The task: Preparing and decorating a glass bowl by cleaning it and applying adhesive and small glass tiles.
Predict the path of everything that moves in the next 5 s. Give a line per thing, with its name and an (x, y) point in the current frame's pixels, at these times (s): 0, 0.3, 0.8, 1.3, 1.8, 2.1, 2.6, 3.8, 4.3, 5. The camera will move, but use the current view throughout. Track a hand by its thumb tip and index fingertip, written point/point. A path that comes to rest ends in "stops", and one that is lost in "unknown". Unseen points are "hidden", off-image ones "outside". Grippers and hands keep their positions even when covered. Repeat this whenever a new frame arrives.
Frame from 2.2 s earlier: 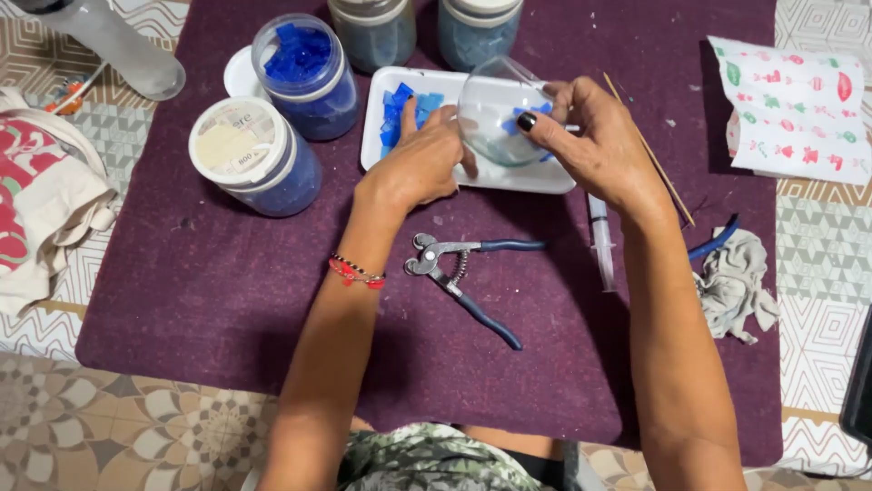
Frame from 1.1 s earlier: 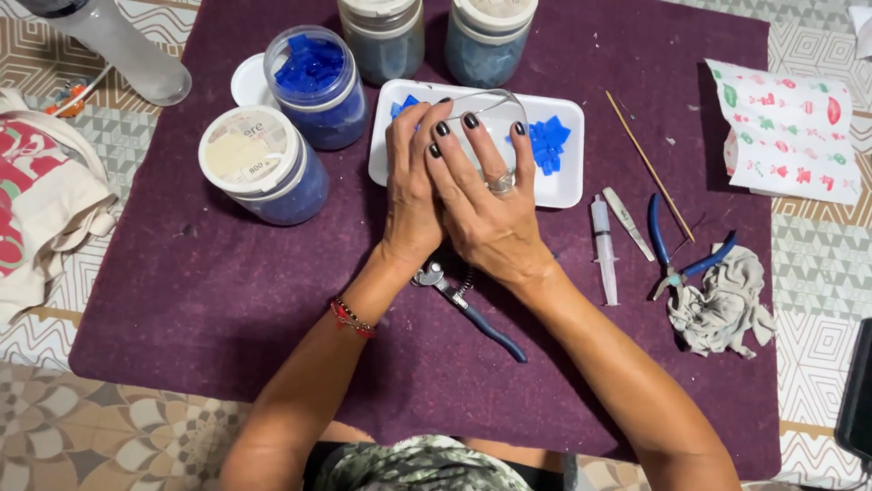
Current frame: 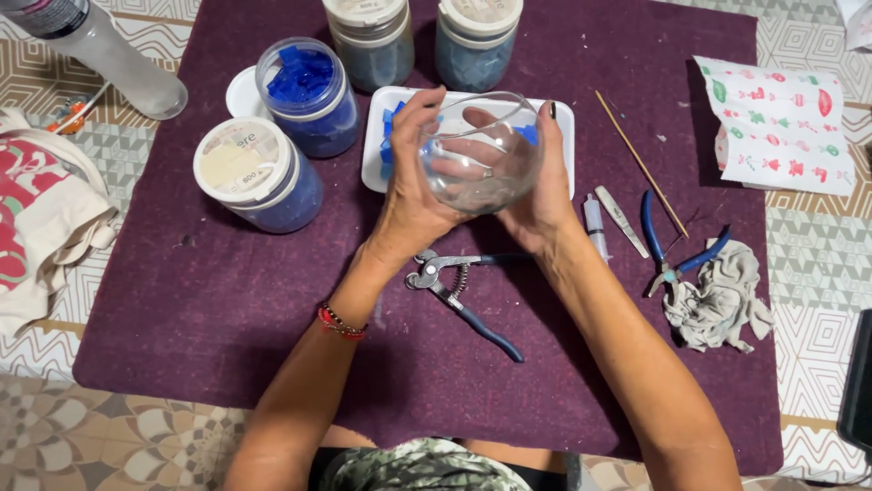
clear glass bowl: (480, 153) (481, 151) (476, 174) (577, 198) (533, 175) (529, 159) (520, 137) (536, 140) (527, 124) (512, 136)
grey rag: (717, 297) (717, 297) (717, 297) (631, 208) (627, 136) (746, 103) (758, 109) (599, 183) (607, 185) (582, 157)
left hand: (495, 193)/(436, 111) (492, 181)/(443, 124) (495, 222)/(443, 127) (562, 221)/(579, 157) (527, 196)/(530, 130) (528, 195)/(508, 120) (538, 160)/(499, 107) (562, 195)/(506, 139) (554, 196)/(487, 120) (520, 162)/(491, 96)
right hand: (549, 108)/(469, 117) (529, 110)/(487, 112) (543, 118)/(505, 106) (606, 230)/(632, 169) (606, 171)/(600, 139) (707, 122)/(743, 85) (725, 130)/(795, 121) (605, 201)/(636, 139) (593, 212)/(632, 188) (579, 181)/(594, 148)

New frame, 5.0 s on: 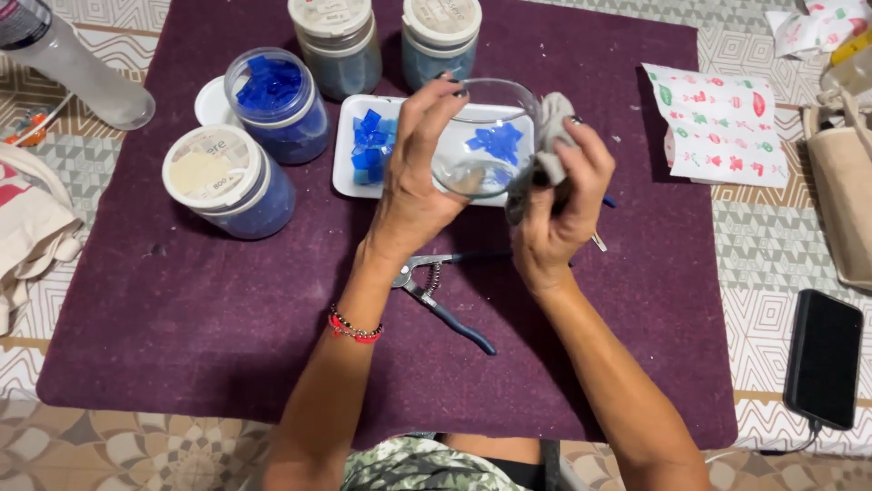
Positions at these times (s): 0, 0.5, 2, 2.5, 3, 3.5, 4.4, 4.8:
clear glass bowl: (482, 138) (503, 151) (521, 166) (502, 137) (506, 138) (506, 145) (507, 141) (514, 146)
grey rag: (545, 153) (536, 165) (576, 170) (664, 127) (793, 141) (572, 156) (583, 181) (583, 181)
printed paper towel sheet: (718, 125) (718, 125) (718, 125) (718, 125) (718, 125) (718, 125) (718, 125) (744, 127)
left hand: (491, 162)/(461, 101) (487, 160)/(499, 132) (520, 225)/(500, 129) (499, 206)/(466, 107) (507, 218)/(480, 116) (490, 183)/(474, 111) (497, 173)/(465, 105) (508, 182)/(479, 110)
right hand: (545, 177)/(557, 147) (512, 196)/(517, 202) (604, 128)/(575, 109) (662, 124)/(687, 92) (816, 108)/(816, 115) (576, 179)/(550, 148) (633, 157)/(620, 148) (649, 187)/(662, 157)

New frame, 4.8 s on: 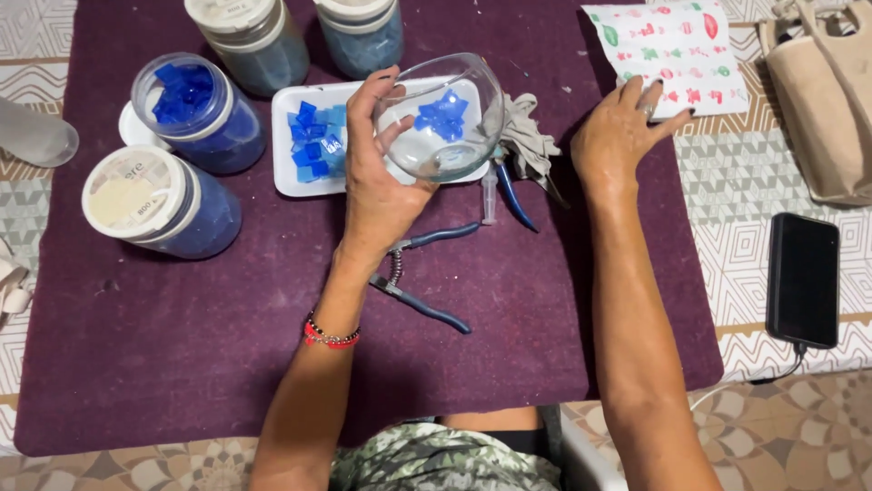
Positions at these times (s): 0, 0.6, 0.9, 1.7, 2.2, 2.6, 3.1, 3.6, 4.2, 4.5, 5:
clear glass bowl: (439, 117) (510, 79) (494, 94) (434, 150) (430, 147) (433, 156) (435, 167) (414, 124) (390, 138) (416, 157) (398, 138)
printed paper towel sheet: (668, 57) (587, 15) hidden hidden hidden (419, 83) (338, 126) (271, 141) (240, 233) (354, 227) (278, 227)
left hand: (443, 157)/(392, 84) (484, 131)/(468, 38) (468, 132)/(456, 77) (454, 193)/(399, 129) (443, 218)/(391, 111) (433, 179)/(388, 116) (425, 182)/(419, 128) (360, 144)/(397, 121) (400, 203)/(349, 78) (439, 227)/(396, 107) (395, 193)/(349, 82)
right hand: (608, 135)/(618, 102) (583, 80)/(589, 28) (470, 155)/(455, 130) (480, 149)/(480, 75) (499, 137)/(474, 79) (390, 202)/(375, 152) (441, 175)/(461, 152) (400, 210)/(419, 189) (433, 157)/(424, 178) (465, 111)/(426, 120) (409, 183)/(410, 168)

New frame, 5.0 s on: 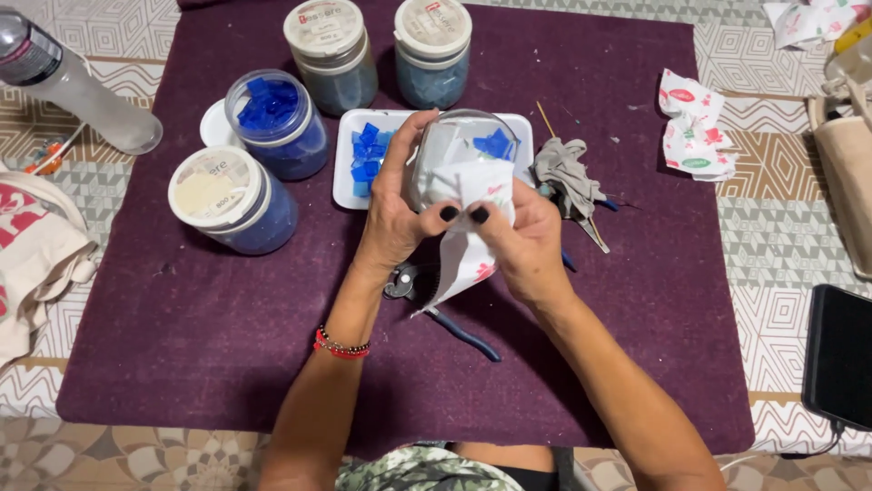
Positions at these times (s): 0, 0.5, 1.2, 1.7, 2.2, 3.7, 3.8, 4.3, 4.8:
clear glass bowl: (466, 164) (445, 170) (441, 171) (441, 161) (468, 160) (456, 173) (461, 172) (463, 168) (476, 160)
printed paper towel sheet: (471, 225) (464, 179) (474, 157) (453, 197) (480, 207) (467, 182) (471, 181) (477, 220) (484, 181)
left hand: (459, 213)/(427, 109) (409, 158)/(431, 113) (439, 174)/(424, 111) (430, 185)/(416, 101) (453, 234)/(433, 104) (420, 187)/(448, 128) (430, 182)/(444, 120) (466, 208)/(445, 123) (429, 172)/(426, 99)
right hand: (471, 206)/(471, 192) (432, 230)/(423, 217) (456, 206)/(432, 190) (439, 231)/(432, 222) (498, 195)/(490, 185) (452, 248)/(443, 238) (456, 237)/(449, 241) (492, 195)/(485, 189) (487, 213)/(480, 196)

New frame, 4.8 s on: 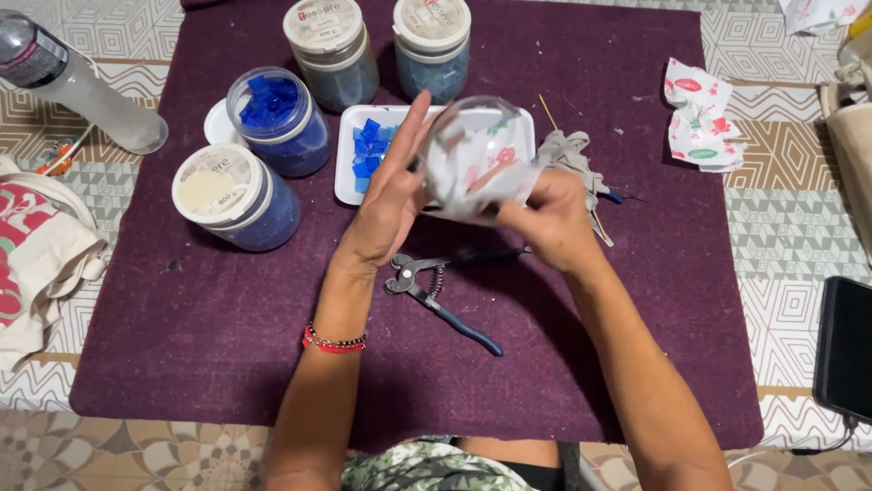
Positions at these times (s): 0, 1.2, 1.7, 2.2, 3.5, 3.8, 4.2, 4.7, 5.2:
clear glass bowl: (476, 154) (478, 178) (453, 165) (443, 173) (433, 154) (422, 138) (425, 137) (469, 144) (525, 101)
printed paper towel sheet: (485, 175) (498, 232) (453, 195) (443, 189) (577, 97) (604, 96) (601, 116) (602, 123) (641, 118)
left hand: (428, 167)/(425, 94) (499, 242)/(478, 140) (445, 200)/(425, 103) (404, 142)/(437, 122) (343, 123)/(441, 131) (336, 128)/(450, 131) (343, 128)/(452, 126) (394, 140)/(454, 122) (494, 121)/(499, 91)
right hand: (488, 207)/(481, 190) (521, 150)/(493, 153) (468, 224)/(469, 213) (460, 235)/(462, 235) (588, 133)/(572, 123) (598, 122)/(590, 115) (594, 144)/(582, 134) (590, 160)/(565, 146) (585, 153)/(572, 158)

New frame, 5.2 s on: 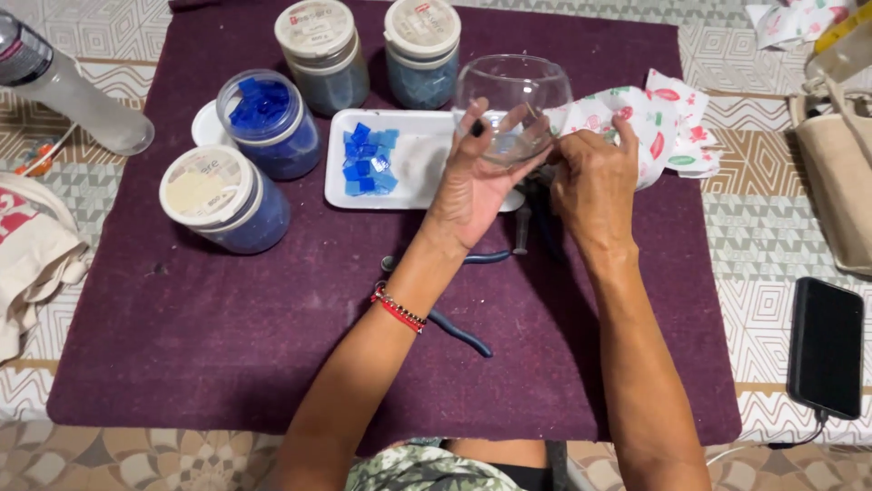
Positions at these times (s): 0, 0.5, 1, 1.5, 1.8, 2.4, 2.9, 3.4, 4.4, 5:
clear glass bowl: (512, 108) (387, 97) (391, 165) (420, 175) (429, 181) (446, 188) (440, 186) (436, 187) (449, 197) (447, 198)
printed paper towel sheet: (624, 125) (602, 139) stops
wheeled tile nippers: (439, 293) (434, 280) (490, 261) (512, 250) (526, 261) stops
plastic syringe: (522, 229) (522, 229) (522, 229) (522, 229) (524, 216) (527, 193) (466, 123) (513, 85) (553, 165) (527, 160)
left hand: (483, 127)/(487, 97) (372, 135)/(365, 92) (408, 207)/(346, 139) (431, 222)/(375, 150) (446, 224)/(382, 154) (455, 225)/(400, 168) (445, 226)/(402, 157) (442, 229)/(393, 156) (454, 243)/(408, 165) (451, 241)/(407, 165)
right hand: (570, 159)/(558, 164) (411, 344)/(383, 261) (504, 282)/(495, 239) (513, 254)/(518, 237) (543, 204)/(558, 203) (573, 212)/(582, 215) (578, 133)/(580, 93) (596, 66)/(590, 54) (680, 150)/(583, 180) (648, 127)/(577, 168)

